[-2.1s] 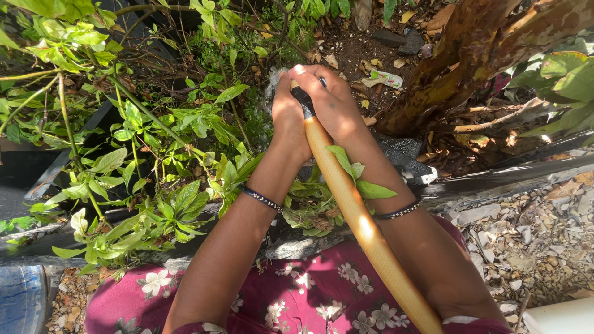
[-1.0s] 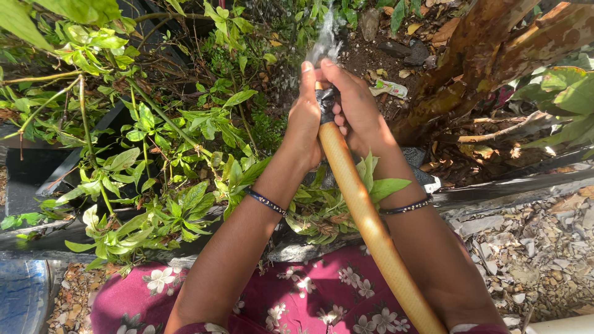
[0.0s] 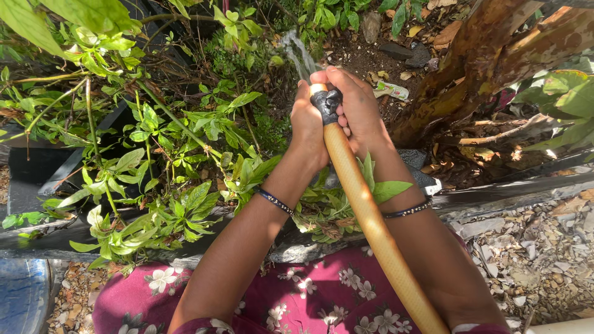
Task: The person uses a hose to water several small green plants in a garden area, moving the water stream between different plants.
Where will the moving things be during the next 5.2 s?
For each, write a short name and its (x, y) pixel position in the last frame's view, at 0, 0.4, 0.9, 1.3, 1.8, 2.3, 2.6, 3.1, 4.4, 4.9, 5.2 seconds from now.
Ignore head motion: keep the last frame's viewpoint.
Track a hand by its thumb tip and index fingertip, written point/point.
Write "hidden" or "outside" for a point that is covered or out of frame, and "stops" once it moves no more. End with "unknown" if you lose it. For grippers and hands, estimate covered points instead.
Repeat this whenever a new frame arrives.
left hand: (300, 81)/(333, 97) (297, 84)/(327, 100) (296, 84)/(328, 87) (288, 88)/(324, 83) (297, 85)/(328, 95) (298, 86)/(328, 97) (299, 87)/(326, 97) (307, 84)/(328, 99) (296, 83)/(332, 107) (296, 84)/(326, 96) (298, 85)/(330, 97)
right hand: (333, 70)/(317, 81) (326, 71)/(306, 84) (324, 72)/(308, 97) (326, 71)/(308, 93) (330, 70)/(313, 89) (325, 71)/(301, 86) (322, 77)/(300, 88) (322, 83)/(309, 91) (323, 76)/(311, 82) (322, 84)/(315, 95) (323, 83)/(312, 93)

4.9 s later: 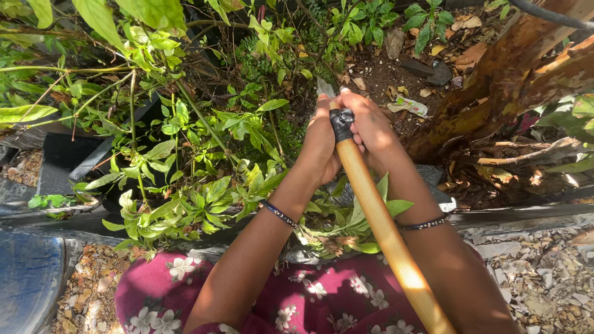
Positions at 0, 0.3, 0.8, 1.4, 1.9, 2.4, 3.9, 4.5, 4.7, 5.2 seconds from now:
yellow garden hose: (378, 218) (378, 218) (377, 220) (376, 220) (375, 220) (376, 218) (386, 212) (393, 208) (397, 206) (408, 205)
left hand: (322, 94)/(350, 107) (324, 95)/(354, 108) (319, 94)/(350, 114) (322, 94)/(348, 116) (318, 95)/(345, 114) (321, 95)/(348, 115) (341, 84)/(364, 105) (355, 72)/(379, 92) (355, 70)/(382, 87) (377, 77)/(402, 88)
right hand: (347, 95)/(339, 106) (349, 95)/(337, 104) (338, 97)/(322, 98) (342, 97)/(327, 98) (336, 99)/(326, 100) (338, 102)/(330, 107) (358, 97)/(350, 98) (367, 92)/(359, 86) (374, 86)/(366, 83) (401, 87)/(393, 79)

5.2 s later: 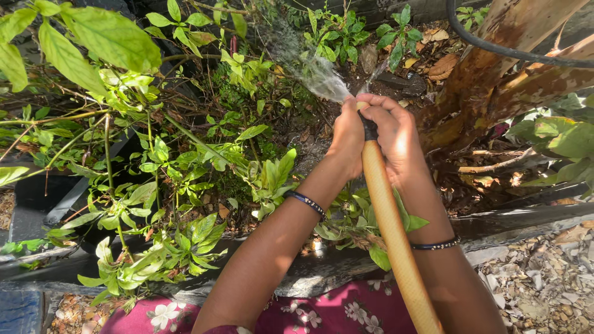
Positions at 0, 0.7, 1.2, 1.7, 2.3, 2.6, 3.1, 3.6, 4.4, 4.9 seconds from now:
yellow garden hose: (389, 221) (387, 219) (385, 222) (383, 224) (382, 224) (379, 224) stops
left hand: (348, 99)/(373, 108) (356, 94)/(376, 106) (348, 104)/(369, 117) (349, 103)/(367, 111) (346, 103)/(366, 112) (340, 103)/(361, 114) (340, 103)/(358, 114) (339, 104)/(357, 117) stops
right hand: (369, 110)/(361, 102) (370, 107)/(364, 96) (364, 110)/(355, 95) (363, 111)/(357, 97) (361, 113)/(352, 103) (356, 113)/(348, 103) stops

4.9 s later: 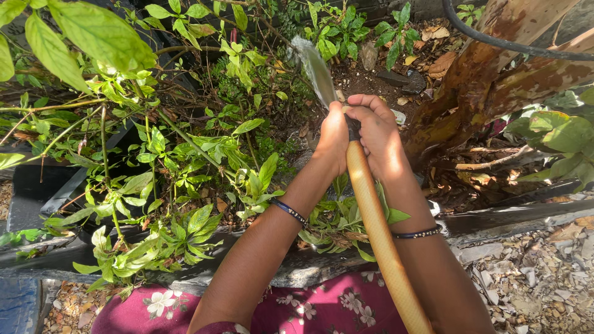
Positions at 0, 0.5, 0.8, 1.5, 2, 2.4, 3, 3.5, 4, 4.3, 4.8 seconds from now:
left hand: (339, 102)/(355, 115) (332, 108)/(348, 118) (333, 110)/(347, 119) (333, 110)/(349, 117) (332, 112)/(346, 119) (333, 111)/(346, 119) (332, 114)/(347, 121) (333, 114)/(346, 122) (333, 113)/(344, 120) stops
right hand: (353, 110)/(351, 102) (345, 115)/(346, 105) (343, 116)/(344, 106) stops

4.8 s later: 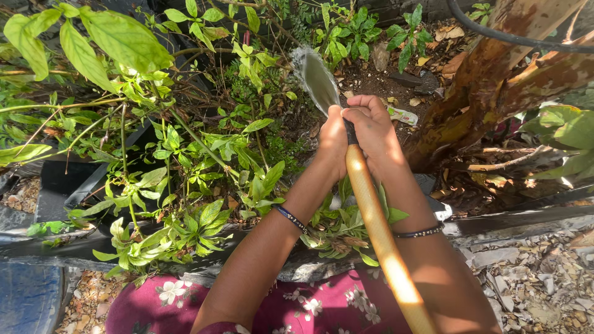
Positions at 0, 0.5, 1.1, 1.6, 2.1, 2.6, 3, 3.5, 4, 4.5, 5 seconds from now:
left hand: (340, 107)/(352, 115) (339, 105)/(350, 114) (341, 107)/(354, 115) (342, 105)/(353, 115) (337, 109)/(352, 118) (331, 110)/(353, 119) (334, 112)/(351, 121) (329, 116)/(347, 121) stops
right hand: (348, 112)/(351, 104) (348, 111)/(351, 102) (349, 112)/(351, 103) (348, 113)/(352, 103) (346, 116)/(350, 106) (346, 117)/(350, 106) (343, 118)/(346, 107) (342, 121)/(344, 110) stops

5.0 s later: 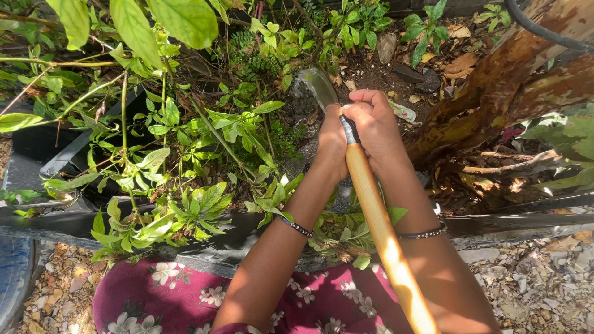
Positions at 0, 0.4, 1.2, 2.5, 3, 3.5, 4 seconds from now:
left hand: (336, 105)/(353, 114) (332, 110)/(349, 118) (312, 111)/(347, 116) (327, 113)/(348, 115) (325, 114)/(347, 116) (328, 119)/(347, 121) (329, 118)/(349, 120)
right hand: (349, 108)/(353, 98) (340, 110)/(343, 103) (329, 119)/(331, 106) (334, 120)/(338, 102) (329, 122)/(329, 103) stops

